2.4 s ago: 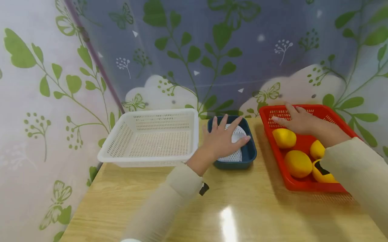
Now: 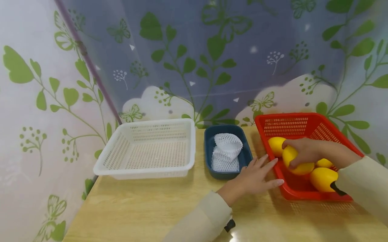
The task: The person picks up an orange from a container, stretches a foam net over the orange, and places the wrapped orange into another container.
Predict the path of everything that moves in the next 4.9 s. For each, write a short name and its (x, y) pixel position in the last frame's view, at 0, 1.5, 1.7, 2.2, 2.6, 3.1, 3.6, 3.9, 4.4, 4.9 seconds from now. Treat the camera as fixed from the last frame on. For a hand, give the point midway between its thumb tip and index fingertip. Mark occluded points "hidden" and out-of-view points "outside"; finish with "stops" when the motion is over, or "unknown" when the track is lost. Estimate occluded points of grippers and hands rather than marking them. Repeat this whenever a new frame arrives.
round yellow orange: (298, 160) (232, 167) (230, 167) (227, 175) (226, 186) (227, 195) (226, 194) (228, 195) stops
left hand: (276, 166) (225, 153) (223, 154) (222, 164) (221, 178) (221, 188) (222, 187) (224, 187) stops
right hand: (280, 157) (227, 170) (228, 164) (228, 168) (226, 181) (225, 190) (225, 189) (225, 189) (227, 184) (236, 141)

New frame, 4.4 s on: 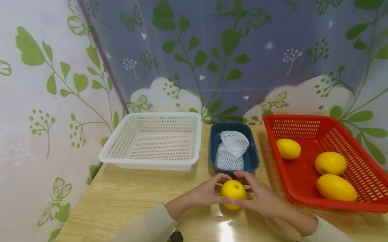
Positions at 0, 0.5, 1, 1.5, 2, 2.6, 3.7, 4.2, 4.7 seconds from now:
white foam net sleeve: (235, 143) (235, 143) (235, 143) (234, 145) (235, 142) (240, 136) (235, 165) (234, 158) (231, 171)
left hand: (230, 186) (231, 186) (231, 187) (231, 187) (231, 185) (220, 166) (220, 156) (219, 155) (225, 162)
right hand: (232, 182) (243, 140) (237, 128) (237, 137) (240, 135) (248, 129) (237, 155) (247, 129) (231, 156)

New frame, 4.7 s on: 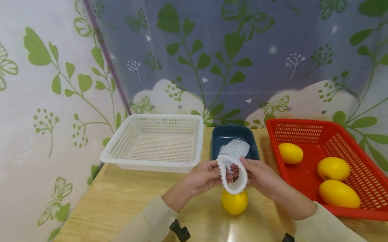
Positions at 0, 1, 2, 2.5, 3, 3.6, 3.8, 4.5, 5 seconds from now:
round yellow orange: (235, 200) (235, 200) (233, 200) (231, 190) (232, 181) (231, 178) (232, 178) (230, 176) (229, 172)
white foam net sleeve: (233, 174) (236, 188) (233, 190) (233, 179) (234, 168) (231, 168) (231, 168) (229, 166) (227, 163)
left hand: (227, 165) (222, 181) (221, 184) (221, 175) (222, 166) (221, 166) (221, 167) (216, 161) (218, 159)
right hand: (233, 159) (243, 178) (241, 187) (239, 177) (241, 167) (239, 163) stops

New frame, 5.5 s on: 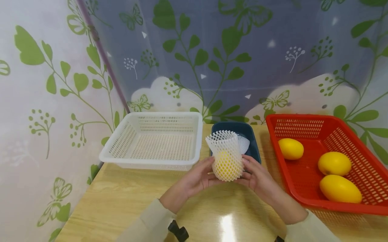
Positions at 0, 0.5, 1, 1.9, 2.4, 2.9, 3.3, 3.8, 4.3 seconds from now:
round yellow orange: (227, 165) (230, 163) (229, 162) (228, 161) (229, 161) (228, 160) (229, 159) (228, 159) (224, 158)
left hand: (217, 155) (216, 154) (218, 152) (216, 150) (217, 150) (215, 153) (215, 152) (213, 149) (213, 147)

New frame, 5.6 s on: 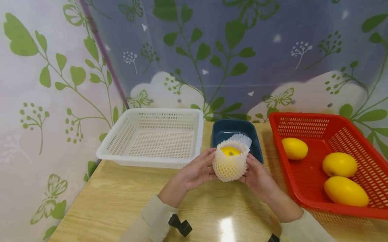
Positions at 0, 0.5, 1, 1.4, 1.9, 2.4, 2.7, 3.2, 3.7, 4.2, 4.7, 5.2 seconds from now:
round yellow orange: (230, 162) (229, 161) (230, 160) (232, 161) (233, 160) (229, 159) (227, 160) (226, 160) (229, 165) (230, 169) (230, 173) (233, 171)
white foam net sleeve: (230, 163) (230, 162) (230, 162) (232, 163) (234, 162) (230, 161) (228, 162) (226, 162) (229, 165) (230, 169) (230, 173) (233, 171)
left hand: (217, 149) (216, 148) (216, 151) (219, 151) (219, 148) (223, 152) (221, 153) (219, 153) (223, 156) (223, 156) (224, 161) (223, 162)
right hand: (238, 152) (238, 151) (239, 150) (242, 151) (241, 151) (239, 153) (236, 154) (238, 152) (236, 155) (236, 158) (237, 161) (240, 161)

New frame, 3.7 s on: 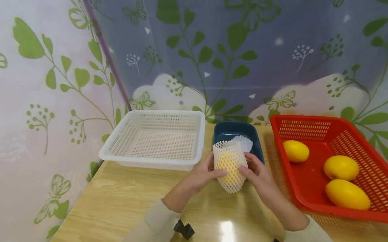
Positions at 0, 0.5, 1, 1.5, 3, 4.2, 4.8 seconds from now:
round yellow orange: (230, 167) (232, 171) (232, 175) (234, 172) (236, 177) (226, 178) (204, 157)
white foam net sleeve: (230, 167) (232, 171) (232, 175) (234, 172) (236, 177) (226, 178) (204, 156)
left hand: (224, 157) (225, 157) (225, 162) (224, 164) (224, 166) (225, 169) (203, 150)
right hand: (237, 157) (237, 159) (238, 163) (241, 162) (242, 165) (239, 167) (226, 152)

